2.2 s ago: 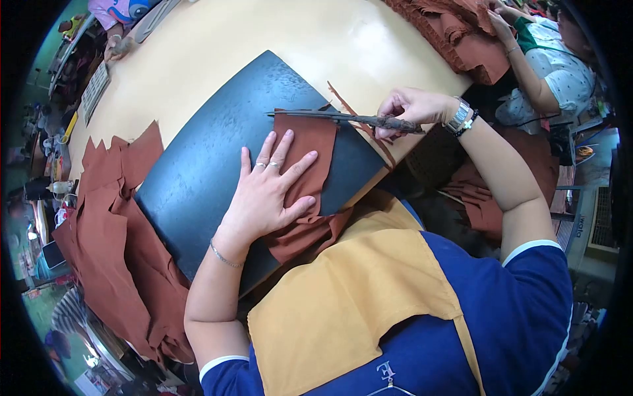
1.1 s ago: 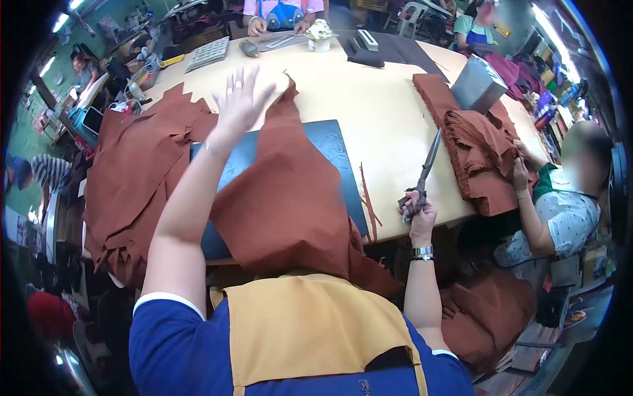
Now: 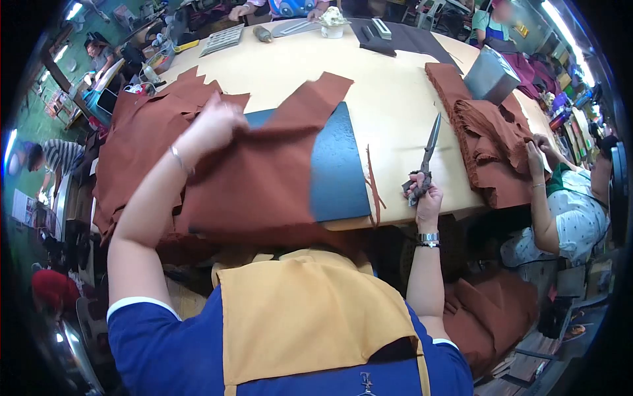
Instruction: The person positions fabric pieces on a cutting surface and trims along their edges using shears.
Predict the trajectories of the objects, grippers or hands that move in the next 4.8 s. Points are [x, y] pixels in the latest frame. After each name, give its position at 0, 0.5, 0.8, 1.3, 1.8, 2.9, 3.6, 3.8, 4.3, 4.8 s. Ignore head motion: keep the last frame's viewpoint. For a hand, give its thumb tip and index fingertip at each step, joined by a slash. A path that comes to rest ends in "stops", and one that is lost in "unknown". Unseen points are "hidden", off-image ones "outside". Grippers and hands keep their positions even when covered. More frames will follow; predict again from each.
rust-brown fabric piece: [259, 173] [290, 140] [278, 116] [271, 93] [253, 112] [281, 106] stops
left hand: [229, 131]/[240, 126] [293, 169]/[283, 138] [236, 136]/[235, 113] [311, 137]/[306, 106] [226, 148]/[211, 126] outside outside outside outside outside/[448, 393]

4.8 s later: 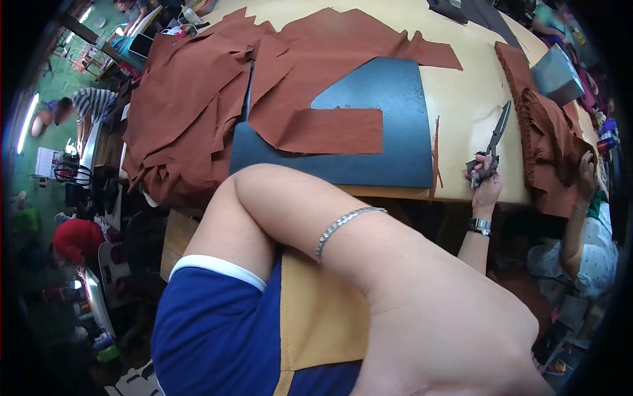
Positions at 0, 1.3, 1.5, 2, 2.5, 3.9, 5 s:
large metal shears: [492, 149] [492, 151] [492, 149] [492, 148] [491, 148] [431, 197] [430, 212]
rust-brown fabric piece: [307, 67] [337, 56] [338, 46] [297, 31] [289, 31] [317, 57] [305, 57]
left hand: outside [284, 71]/[261, 50] [285, 67]/[290, 52] [298, 29]/[299, 15] [382, 52]/[377, 52] [377, 106]/[380, 103] [374, 120]/[376, 84]
right hand: [490, 157]/[478, 156] [488, 159]/[477, 158] [487, 158]/[476, 159] [488, 158]/[477, 158] [488, 156]/[477, 159] [431, 226]/[427, 230] [428, 248]/[428, 243]

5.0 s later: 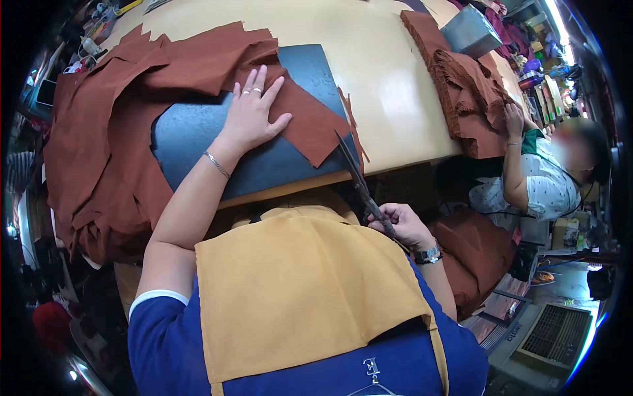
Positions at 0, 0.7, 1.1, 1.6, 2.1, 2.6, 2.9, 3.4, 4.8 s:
large metal shears: [363, 190] [386, 185] [367, 183] [369, 188] [366, 184] [364, 181] [365, 182] [361, 178] [347, 163]
rust-brown fabric piece: [203, 67] [241, 63] [235, 61] [227, 63] [255, 62] [256, 61] [257, 60] hidden [233, 69]
left hand: [284, 114]/[281, 77] [303, 135]/[317, 124] [306, 144]/[296, 94] [303, 142]/[284, 87] [309, 164]/[298, 100] unknown
right hand: [372, 225]/[370, 219] [409, 205]/[393, 215] [397, 196]/[378, 214] [402, 202]/[384, 219] [388, 201]/[374, 218] [371, 204]/[369, 208] [373, 204]/[371, 210] [366, 201]/[364, 206] [354, 176]/[353, 190]

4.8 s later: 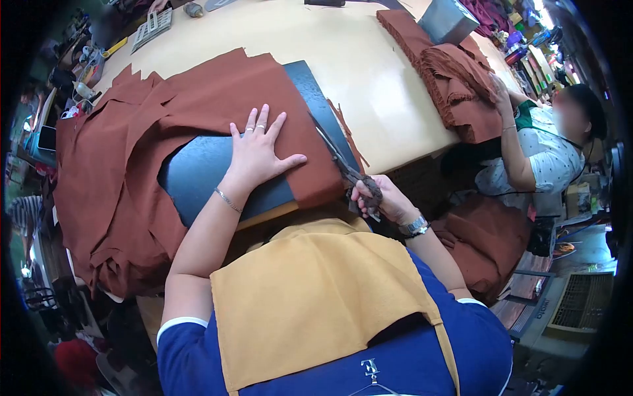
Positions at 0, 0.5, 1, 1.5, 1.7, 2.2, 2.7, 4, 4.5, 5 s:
large metal shears: [347, 171] [350, 172] [350, 174] [346, 173] [341, 164] [342, 166] [339, 158] [334, 152] [327, 134] [323, 119]
right hand: [356, 183]/[357, 196] [359, 183]/[358, 199] [356, 184]/[355, 198] [353, 182]/[352, 199] [347, 172]/[346, 190] [346, 173]/[344, 190] [345, 165]/[344, 185] [339, 156]/[339, 175] [333, 137]/[331, 158] [327, 125]/[329, 145]

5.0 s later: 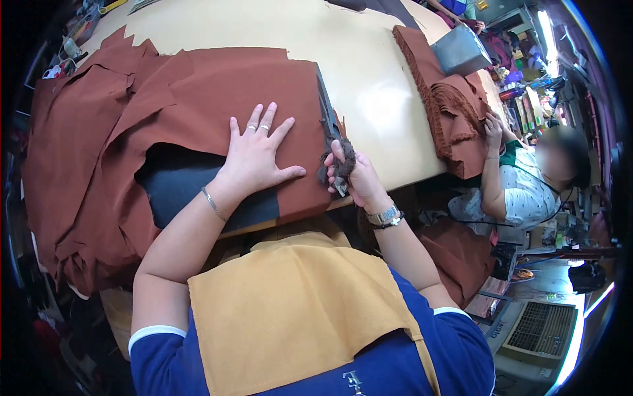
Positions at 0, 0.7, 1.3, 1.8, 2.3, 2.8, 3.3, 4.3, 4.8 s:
large metal shears: [331, 134] [332, 126] [332, 129] [331, 118] [352, 116] [388, 137] [389, 139] [402, 116] [402, 116]
rust-brown fabric piece: hidden hidden [218, 102] [221, 98] [225, 94] [209, 98] [48, 149] [72, 167] [72, 167]
right hand: [336, 142]/[331, 162] [336, 131]/[333, 151] [334, 135]/[332, 153] [332, 125]/[331, 142] [353, 124]/[350, 140] [390, 136]/[380, 147] [387, 138]/[380, 147] [345, 181]/[349, 150] [442, 252]/[456, 242]

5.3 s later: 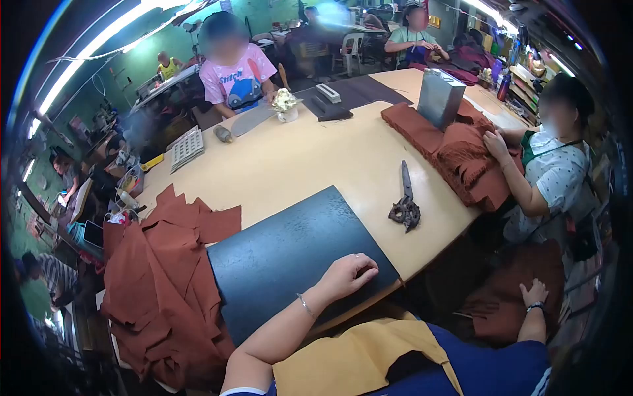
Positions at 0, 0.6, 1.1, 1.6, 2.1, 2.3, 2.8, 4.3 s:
rust-brown fabric piece: [519, 292] [519, 292] [361, 210] [314, 243] [337, 254] [333, 252] [350, 262] [342, 240]
left hand: [374, 271]/[373, 268] [376, 271]/[374, 268] [293, 227]/[327, 214] [220, 242]/[234, 238] [297, 299]/[269, 266] [287, 297]/[277, 283] [168, 253]/[166, 239] [300, 294]/[312, 280]
right hand: [522, 292]/[534, 281] [542, 267]/[543, 270] [349, 266]/[343, 257] [354, 285]/[353, 262] [376, 242]/[378, 221] [402, 226]/[396, 212] [426, 167]/[418, 160] [334, 322]/[332, 281]

